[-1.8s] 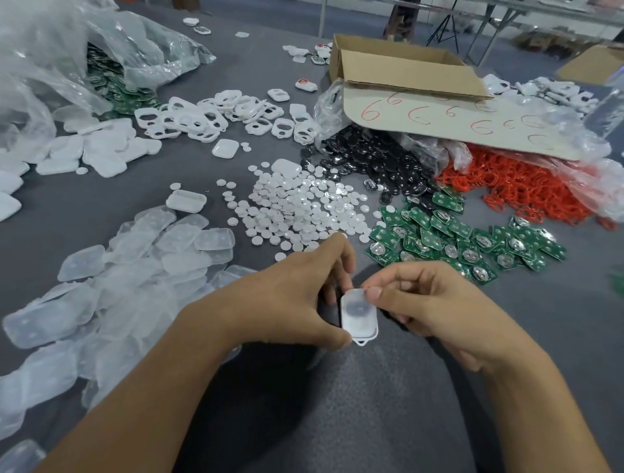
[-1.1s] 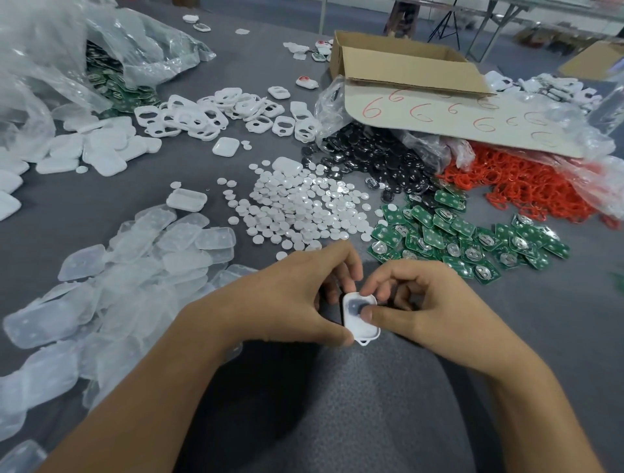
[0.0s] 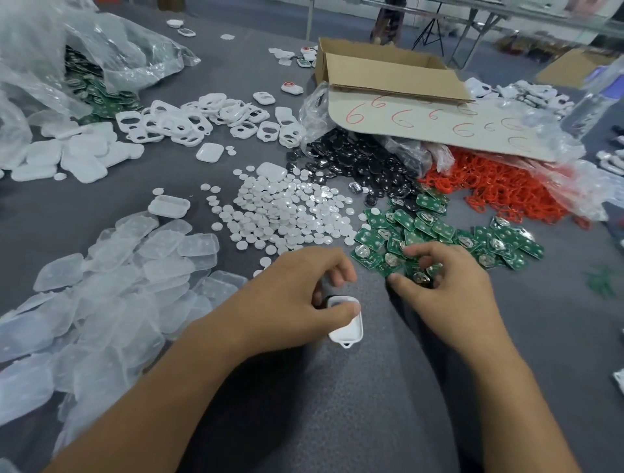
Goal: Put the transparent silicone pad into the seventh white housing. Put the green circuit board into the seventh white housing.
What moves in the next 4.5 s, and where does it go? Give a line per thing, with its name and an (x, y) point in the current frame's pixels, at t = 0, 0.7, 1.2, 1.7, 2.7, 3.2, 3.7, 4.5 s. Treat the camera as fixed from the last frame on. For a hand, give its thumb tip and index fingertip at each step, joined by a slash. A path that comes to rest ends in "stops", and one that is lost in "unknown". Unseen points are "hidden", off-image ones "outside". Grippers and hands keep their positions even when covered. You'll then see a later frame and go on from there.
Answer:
green circuit board: (419, 276) (365, 258) (357, 245) (356, 268) (346, 312) stops
left hand: (359, 305)/(355, 283) (337, 265)/(339, 247) (346, 257)/(353, 240) (366, 289)/(354, 262) (360, 362)/(356, 272) (361, 363)/(357, 275) (363, 363)/(358, 275) (290, 164)/(284, 149)
right hand: (389, 275)/(402, 251) (377, 257)/(371, 258) (356, 257)/(357, 242) (365, 266)/(356, 240) (350, 297)/(343, 289) (345, 308)/(352, 296) (343, 307)/(347, 306) (277, 247)/(271, 240)

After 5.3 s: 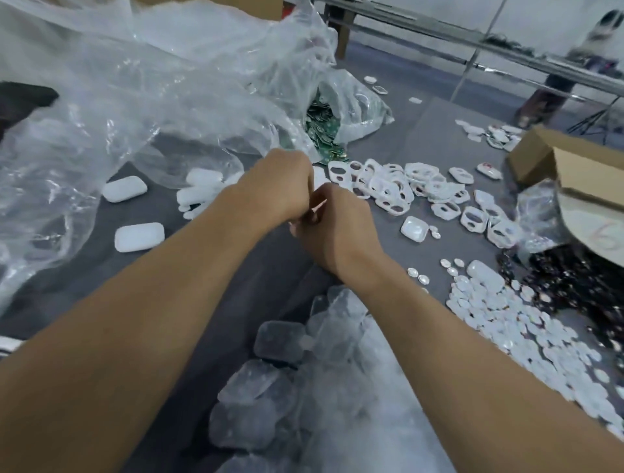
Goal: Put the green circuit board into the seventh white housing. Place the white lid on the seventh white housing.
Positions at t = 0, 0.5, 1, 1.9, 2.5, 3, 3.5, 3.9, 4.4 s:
white plastic lid: hidden (513, 296) outside outside outside outside outside outside outside
left hand: (299, 206)/(307, 199) (503, 290)/(518, 276) outside outside outside outside outside outside outside
right hand: (295, 217)/(308, 208) (509, 303)/(522, 274) outside outside outside outside outside outside outside

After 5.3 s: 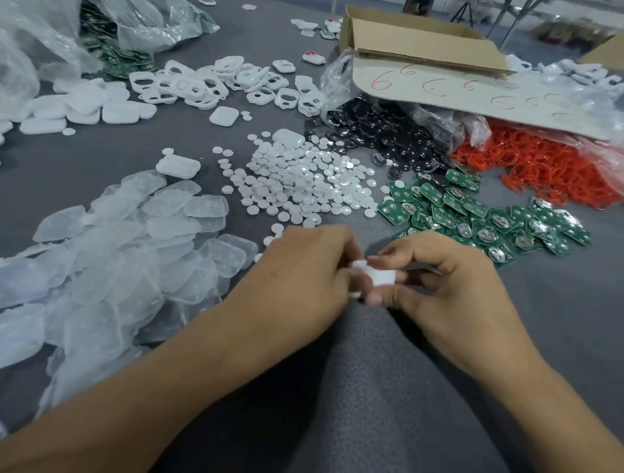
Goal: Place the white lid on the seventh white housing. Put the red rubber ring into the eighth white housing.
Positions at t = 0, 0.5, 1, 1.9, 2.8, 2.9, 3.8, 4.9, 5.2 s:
white plastic housing with loop: (374, 279) (378, 251) (374, 239) (369, 241) (576, 353) outside hidden hidden hidden
white plastic lid: (376, 274) (379, 246) (373, 234) (369, 237) (569, 345) outside hidden hidden hidden
white plastic housing with two holes: hidden hidden hidden hidden hidden hidden hidden (196, 75) (219, 68)
left hand: (372, 274)/(363, 264) (375, 258)/(378, 247) (381, 241)/(381, 228) (378, 251)/(379, 229) (595, 365)/(575, 344) outside unknown
right hand: (363, 301)/(374, 273) (378, 264)/(390, 244) (389, 250)/(391, 234) (369, 255)/(384, 241) (599, 370)/(618, 359) outside unknown

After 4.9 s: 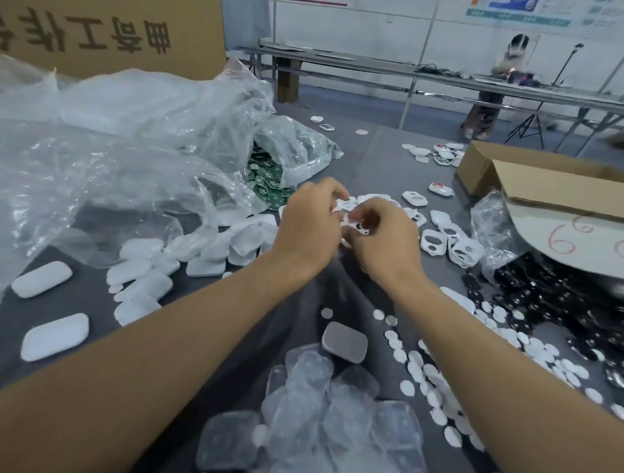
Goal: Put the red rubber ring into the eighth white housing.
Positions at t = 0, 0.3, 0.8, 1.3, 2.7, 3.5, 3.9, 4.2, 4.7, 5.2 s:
white plastic housing with two holes: (353, 222) (438, 260) outside outside hidden outside stops
left hand: (333, 214)/(342, 198) (426, 260)/(428, 239) outside outside outside outside outside outside outside outside
right hand: (347, 228)/(352, 218) (444, 270)/(449, 248) unknown

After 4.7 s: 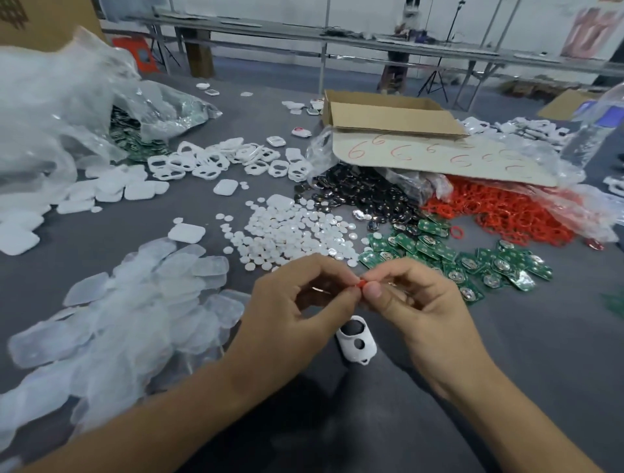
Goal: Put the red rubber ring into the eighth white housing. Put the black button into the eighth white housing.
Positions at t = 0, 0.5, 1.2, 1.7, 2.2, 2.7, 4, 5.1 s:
red rubber ring: (362, 285) (356, 289) (355, 323) (351, 326) (351, 327) (351, 326) (358, 332) (358, 332)
left hand: (353, 291)/(357, 285) (365, 297)/(354, 280) (381, 380)/(350, 272) (377, 379)/(348, 279) (381, 377)/(344, 293) (381, 371)/(351, 327) (366, 218)/(376, 214) (351, 280)/(356, 257)
right hand: (367, 292)/(368, 284) (364, 297)/(354, 280) (353, 338)/(347, 326) (349, 339)/(349, 327) (351, 346)/(348, 326) (346, 340)/(351, 327) (379, 226)/(370, 224) (374, 290)/(363, 266)

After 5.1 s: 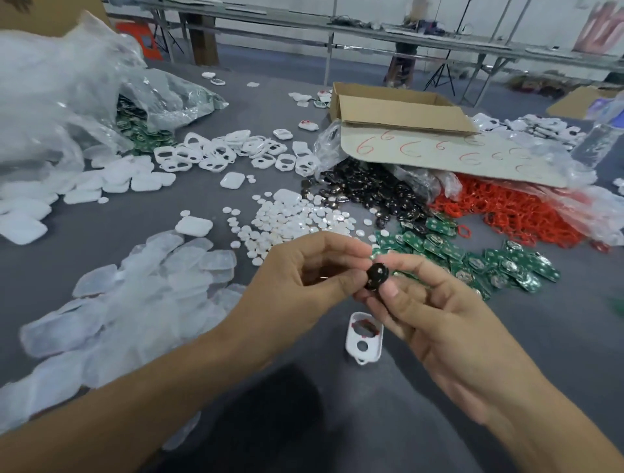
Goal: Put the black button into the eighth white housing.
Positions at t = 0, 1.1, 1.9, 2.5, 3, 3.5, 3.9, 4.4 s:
white plastic housing with two holes: (365, 338) (365, 338) (362, 338) (358, 335) (364, 339) (359, 353) (359, 354) (351, 340)
red rubber ring: (366, 328) (366, 328) hidden hidden (358, 329) (357, 343) (358, 345) (351, 333)
black button: (376, 276) (368, 292) (365, 324) (358, 329) (361, 330) (351, 342) (352, 344) (345, 332)
small white round button: hidden hidden hidden hidden hidden (323, 282) (348, 297) (357, 312)
left hand: (361, 279)/(366, 256) (378, 309)/(364, 277) (385, 369)/(364, 291) (385, 376)/(363, 297) (387, 374)/(367, 310) (393, 372)/(349, 336) (390, 371)/(350, 332) (384, 366)/(356, 322)
right hand: (385, 290)/(374, 266) (378, 308)/(361, 281) (368, 332)/(355, 316) (364, 340)/(370, 342) (357, 328)/(376, 314) (324, 291)/(317, 279) (350, 296)/(344, 299) (363, 325)/(359, 320)

